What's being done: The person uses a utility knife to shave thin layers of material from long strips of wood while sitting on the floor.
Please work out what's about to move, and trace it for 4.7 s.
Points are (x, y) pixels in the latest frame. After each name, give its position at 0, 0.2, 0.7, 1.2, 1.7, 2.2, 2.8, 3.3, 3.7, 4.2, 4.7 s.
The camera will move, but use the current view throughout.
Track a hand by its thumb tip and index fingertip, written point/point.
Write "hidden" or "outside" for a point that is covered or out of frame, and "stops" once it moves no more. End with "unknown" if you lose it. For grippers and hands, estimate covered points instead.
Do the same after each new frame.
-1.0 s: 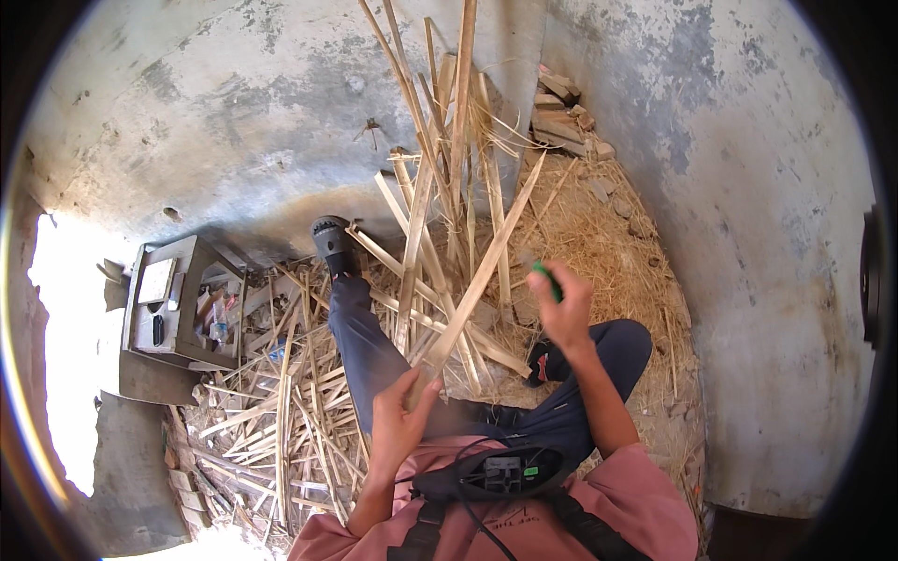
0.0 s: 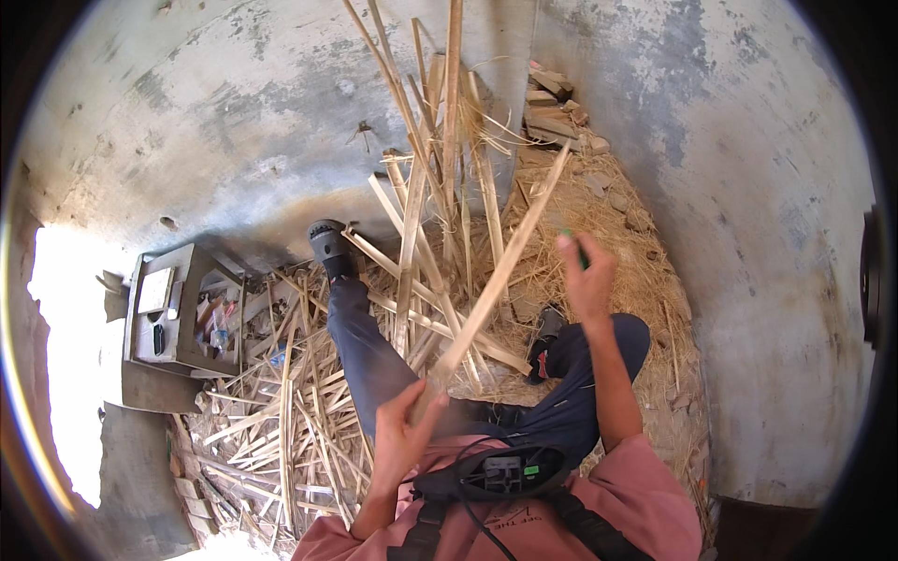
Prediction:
long pale wood strip: (494, 286) (481, 286) (479, 267) (483, 271) (490, 296) (494, 286) (482, 268) (484, 268) (488, 290) (486, 273) (487, 276)
green utility knife: (575, 247) (552, 271) (479, 334) (490, 317) (539, 270) (535, 281) (480, 332) (482, 329) (546, 270) (487, 329) (480, 338)
left hand: (444, 397)/(432, 382) (441, 396)/(425, 382) (451, 373)/(428, 356) (444, 380)/(430, 365) (439, 400)/(426, 387) (455, 364)/(442, 356) (451, 354)/(439, 349) (449, 362)/(439, 357) (444, 392)/(436, 387) (443, 375)/(439, 365) (447, 371)/(444, 365)
right hand: (549, 250)/(551, 251) (535, 267)/(538, 267) (465, 348)/(475, 331) (482, 320)/(492, 307) (526, 270)/(514, 272) (503, 285)/(501, 284) (465, 345)/(478, 326) (470, 340)/(484, 325) (524, 276)/(535, 273) (474, 341)/(487, 324) (465, 352)/(482, 334)

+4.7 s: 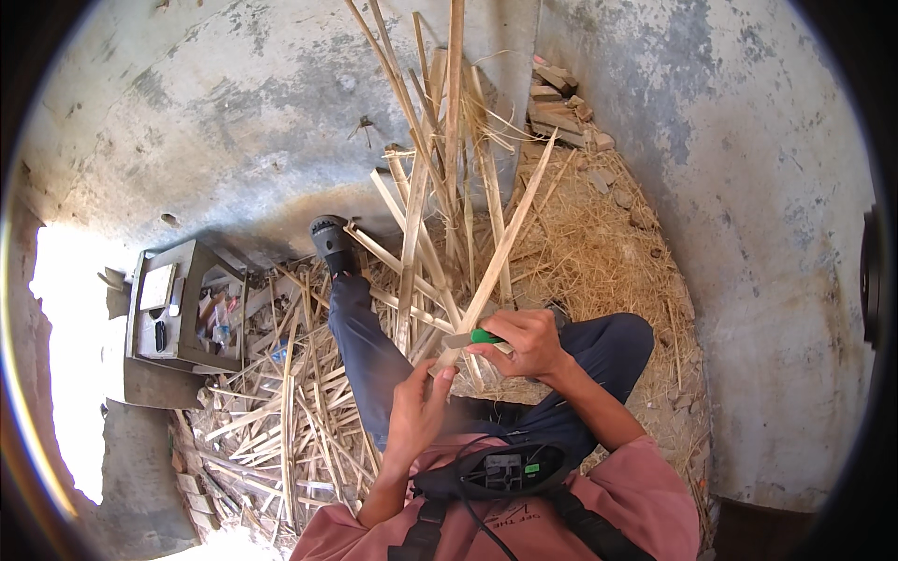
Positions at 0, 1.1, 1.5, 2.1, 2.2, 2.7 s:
long pale wood strip: (491, 273) (489, 271) (490, 274) (488, 291) stops
green utility knife: (483, 337) (482, 336) (487, 329) (556, 265) (546, 272) (545, 277)
left hand: (450, 370)/(447, 364) (456, 366)/(442, 355) (451, 375)/(437, 366) (440, 386)/(426, 384) (444, 382)/(428, 379) (455, 355)/(436, 340)
right hand: (468, 351)/(485, 333) (466, 352)/(484, 335) (475, 339)/(490, 326) (539, 267)/(531, 259) (521, 274)/(516, 265) (516, 280)/(514, 274)

